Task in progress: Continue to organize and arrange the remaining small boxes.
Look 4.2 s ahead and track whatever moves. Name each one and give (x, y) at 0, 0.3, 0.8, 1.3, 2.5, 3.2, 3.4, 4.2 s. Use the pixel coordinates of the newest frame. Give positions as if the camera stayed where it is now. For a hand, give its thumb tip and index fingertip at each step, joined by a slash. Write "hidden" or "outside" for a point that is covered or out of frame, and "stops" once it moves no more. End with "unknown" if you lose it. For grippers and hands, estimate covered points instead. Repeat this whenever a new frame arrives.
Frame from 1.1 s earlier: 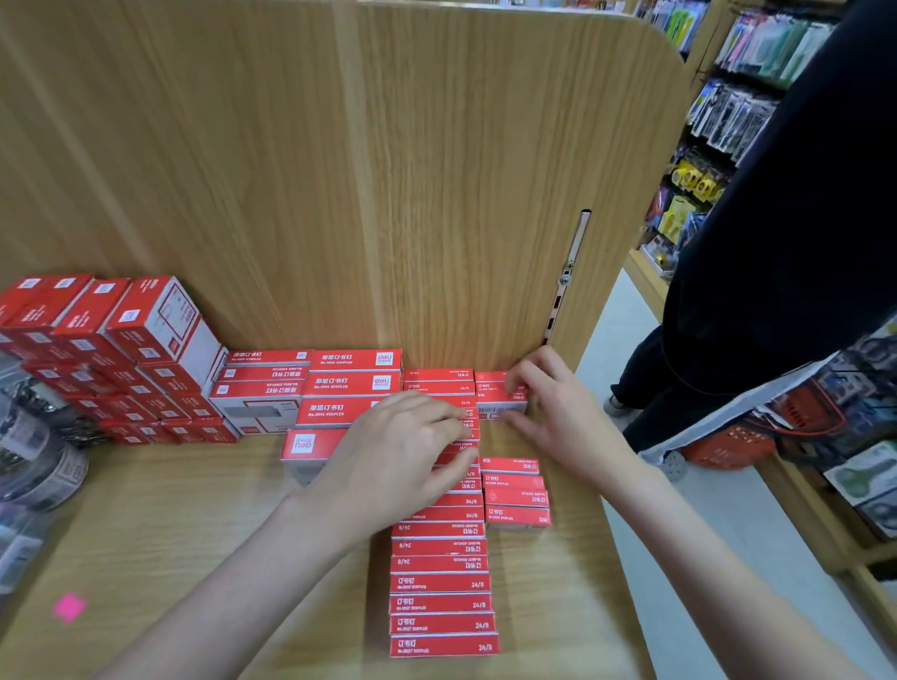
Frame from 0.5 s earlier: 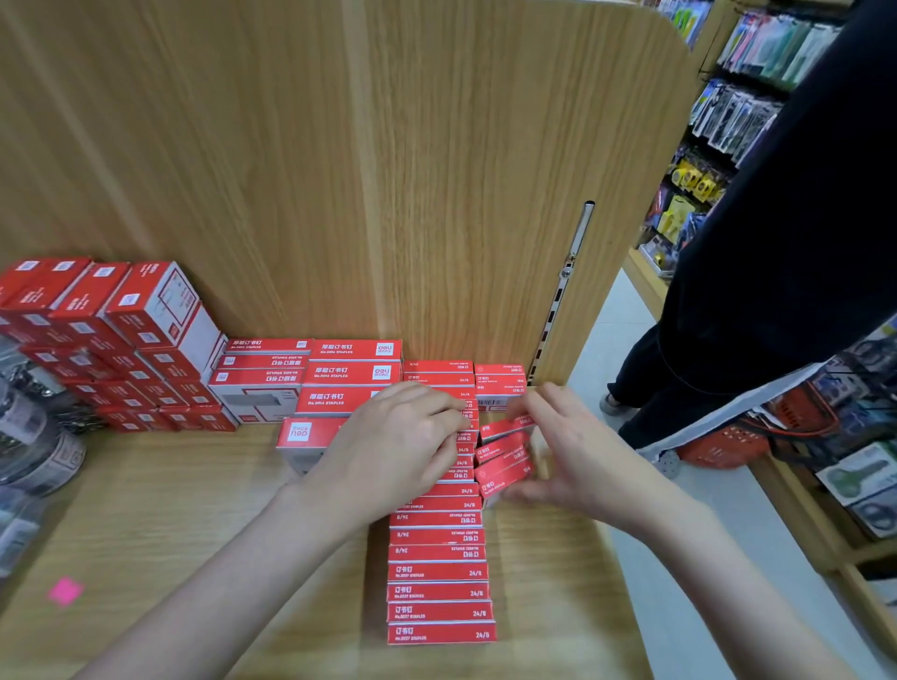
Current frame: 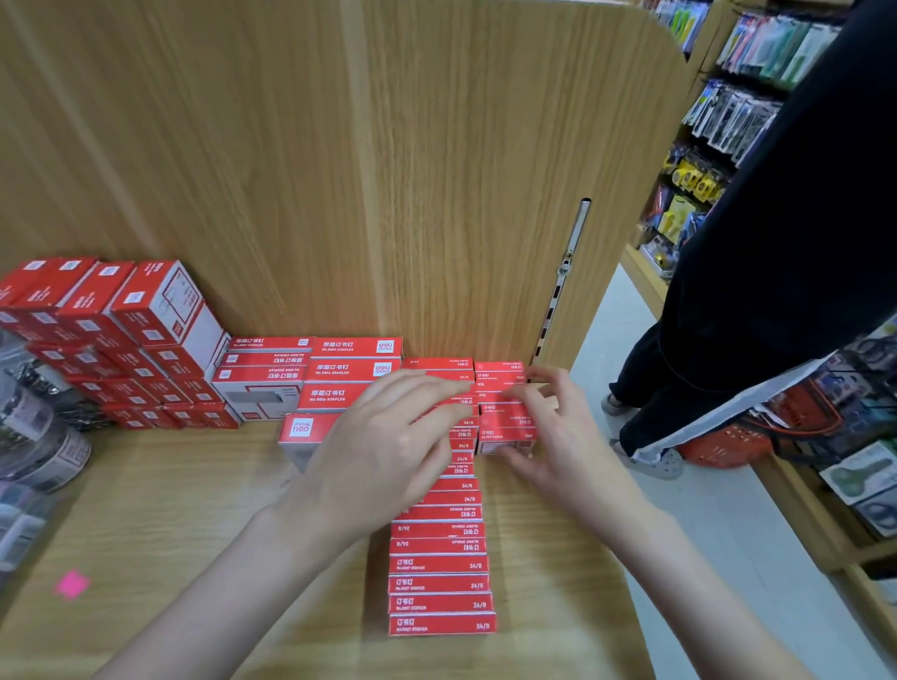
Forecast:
bunch of small red staple boxes: (506, 426) (500, 425) (501, 425) (493, 442) (493, 442) (493, 442) (493, 442) hidden
left hand: (447, 421)/(462, 408) (407, 452)/(422, 419) (409, 449)/(417, 426) (382, 564)/(400, 479) (337, 492)/(310, 418) (333, 476)/(346, 395) (340, 481)/(350, 402) (310, 520)/(320, 428)
right hand: (492, 450)/(505, 390) (513, 450)/(514, 371) (497, 445)/(507, 373) (481, 523)/(476, 467) (470, 493)/(467, 424) (498, 439)/(493, 384) (516, 440)/(495, 382) (430, 502)/(432, 433)

